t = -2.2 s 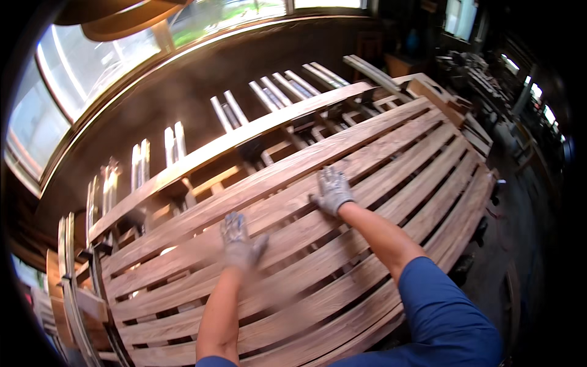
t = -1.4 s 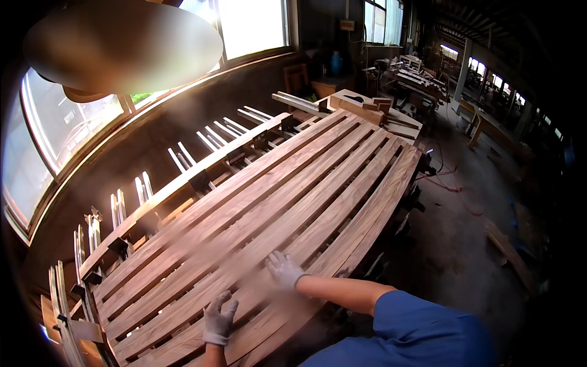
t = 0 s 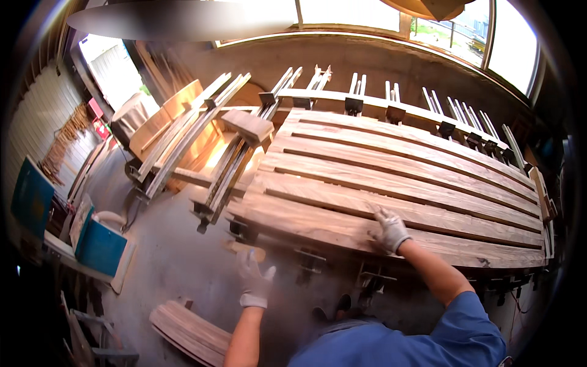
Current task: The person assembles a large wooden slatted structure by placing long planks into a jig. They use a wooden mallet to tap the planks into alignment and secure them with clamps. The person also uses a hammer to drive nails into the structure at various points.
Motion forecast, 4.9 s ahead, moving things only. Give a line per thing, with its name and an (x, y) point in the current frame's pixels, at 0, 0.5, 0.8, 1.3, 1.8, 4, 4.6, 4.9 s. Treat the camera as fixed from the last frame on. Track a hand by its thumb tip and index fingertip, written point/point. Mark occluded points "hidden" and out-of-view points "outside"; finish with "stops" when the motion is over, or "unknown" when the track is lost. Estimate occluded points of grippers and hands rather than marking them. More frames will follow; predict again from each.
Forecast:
wooden clamp-turning handle: (246, 250) (218, 242) (252, 261) (225, 241) (248, 251) (233, 253) (254, 254) (254, 254)
left hand: (270, 269)/(251, 252) (207, 238)/(199, 230) (233, 262)/(232, 257) (227, 248)/(226, 238) (273, 270)/(279, 266) (265, 289)/(269, 285) (334, 329)/(339, 324) (386, 292)/(390, 282)
right hand: (368, 233)/(375, 212) (348, 241)/(357, 224) (355, 242)/(364, 225) (355, 241)/(364, 225) (354, 241)/(363, 225) (350, 239)/(360, 224) (397, 280)/(406, 262) (435, 274)/(444, 265)

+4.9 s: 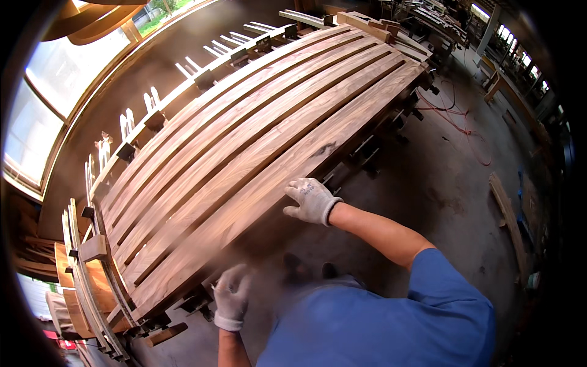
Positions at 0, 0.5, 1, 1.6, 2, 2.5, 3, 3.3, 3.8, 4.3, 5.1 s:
long wooden plank: (275, 183) (323, 156) (332, 160) (337, 156) (277, 104) (236, 98) (226, 95) (230, 92) (233, 86) (232, 87) (200, 107)
left hand: (249, 279)/(245, 268) (253, 240)/(242, 218) (246, 254)/(235, 238) (240, 241)/(227, 226) (188, 178)/(183, 155) (161, 139)/(160, 116) (167, 128)/(163, 109) (175, 124)/(169, 104) (182, 114)/(178, 95) (184, 114)/(181, 96) (192, 102)/(191, 95)
right hand: (286, 212)/(290, 193) (324, 169)/(325, 158) (322, 167)/(323, 166) (330, 147)/(326, 144) (267, 90)/(265, 87) (244, 72)/(243, 70) (233, 67)/(234, 67) (238, 65)/(238, 64) (242, 60)/(244, 60) (243, 63)/(244, 63) (247, 93)/(243, 80)

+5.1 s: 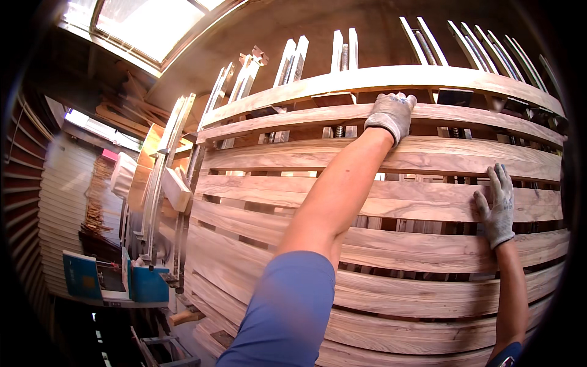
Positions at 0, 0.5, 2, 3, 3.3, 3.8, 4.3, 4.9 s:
long wooden plank: (408, 114) (415, 120) (416, 122) (254, 210) stops
wooden clamp-turning handle: (185, 317) (185, 317) (185, 317) (185, 317) (184, 322) (218, 299) (207, 303) (221, 306)
left hand: (405, 120)/(410, 104) (405, 129)/(408, 113) (419, 135)/(403, 111) (215, 329)/(199, 320) (195, 319)/(189, 313) (251, 344)/(254, 349) (204, 315)/(213, 314) (229, 322)/(234, 326)
right hand: (483, 191)/(493, 164) (481, 193)/(492, 166) (478, 192)/(490, 166) (321, 314)/(327, 291) (285, 305)/(288, 282) (287, 309)/(289, 287) (292, 307)/(293, 286) (284, 309)/(298, 290)

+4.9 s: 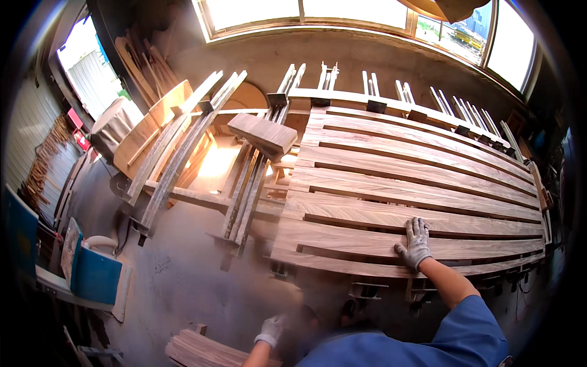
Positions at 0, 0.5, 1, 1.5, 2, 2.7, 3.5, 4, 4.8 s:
wooden clamp-turning handle: (275, 292) (291, 289) (262, 281) (285, 287) (281, 288) (283, 283) (271, 286) (264, 288) (266, 283)
left hand: (284, 313)/(287, 319) (253, 273)/(253, 266) (319, 326)/(313, 326) (238, 280)/(238, 274) (233, 273)/(250, 265) (278, 278)/(282, 281) (335, 294)/(329, 297) (329, 297)/(326, 297) (319, 299)/(315, 290)

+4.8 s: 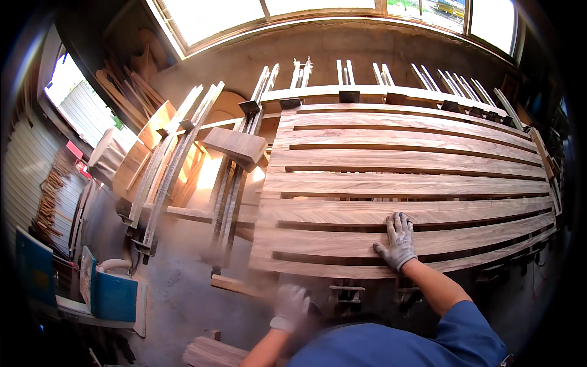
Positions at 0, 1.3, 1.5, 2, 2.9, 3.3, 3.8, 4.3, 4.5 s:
wooden clamp-turning handle: (252, 289) (268, 296) (270, 297) (269, 300) (263, 295) (260, 290) (264, 289) (260, 290) (258, 292)
left hand: (307, 300)/(303, 292) (238, 286)/(245, 283) (239, 289)/(244, 284) (244, 293)/(251, 289) (246, 291)/(253, 288) (240, 285)/(247, 284) (245, 291)/(253, 287) stops
right hand: (375, 245)/(391, 217) (300, 314)/(310, 302) (298, 314)/(309, 299) (299, 300)/(302, 301) (280, 306)/(282, 299) (279, 291)/(283, 288) (284, 297)/(288, 291) (270, 294)/(277, 288) (264, 296)/(274, 285)

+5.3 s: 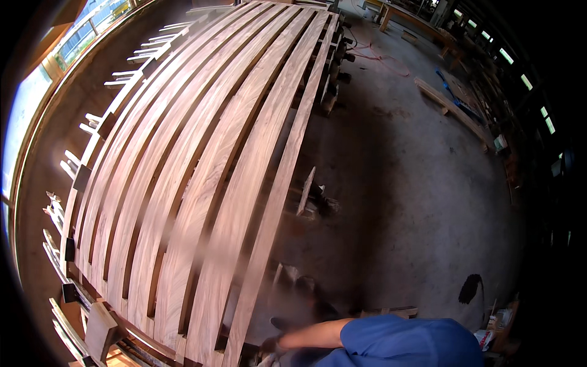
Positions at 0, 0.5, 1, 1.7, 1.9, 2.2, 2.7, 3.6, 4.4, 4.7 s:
wooden clamp-turning handle: (268, 357) hidden hidden (280, 357) (281, 356) (277, 347) (275, 347) (277, 330) (280, 332) (309, 352)
left hand: outside/(273, 360) (290, 354)/(282, 346) (296, 348)/(293, 341) (304, 336)/(299, 327) (304, 330)/(301, 326) (300, 318)/(297, 313) (290, 356)/(264, 350) (279, 346)/(268, 335) (280, 356)/(270, 346) (305, 364)/(294, 354)
right hand: (271, 365)/(263, 359) (281, 343)/(271, 337) (298, 340)/(290, 335) (303, 344)/(297, 340) (302, 343)/(297, 339) (293, 333)/(290, 328) (298, 325)/(295, 309) (268, 314)/(277, 306) (275, 306)/(282, 296) (326, 351)/(334, 331)

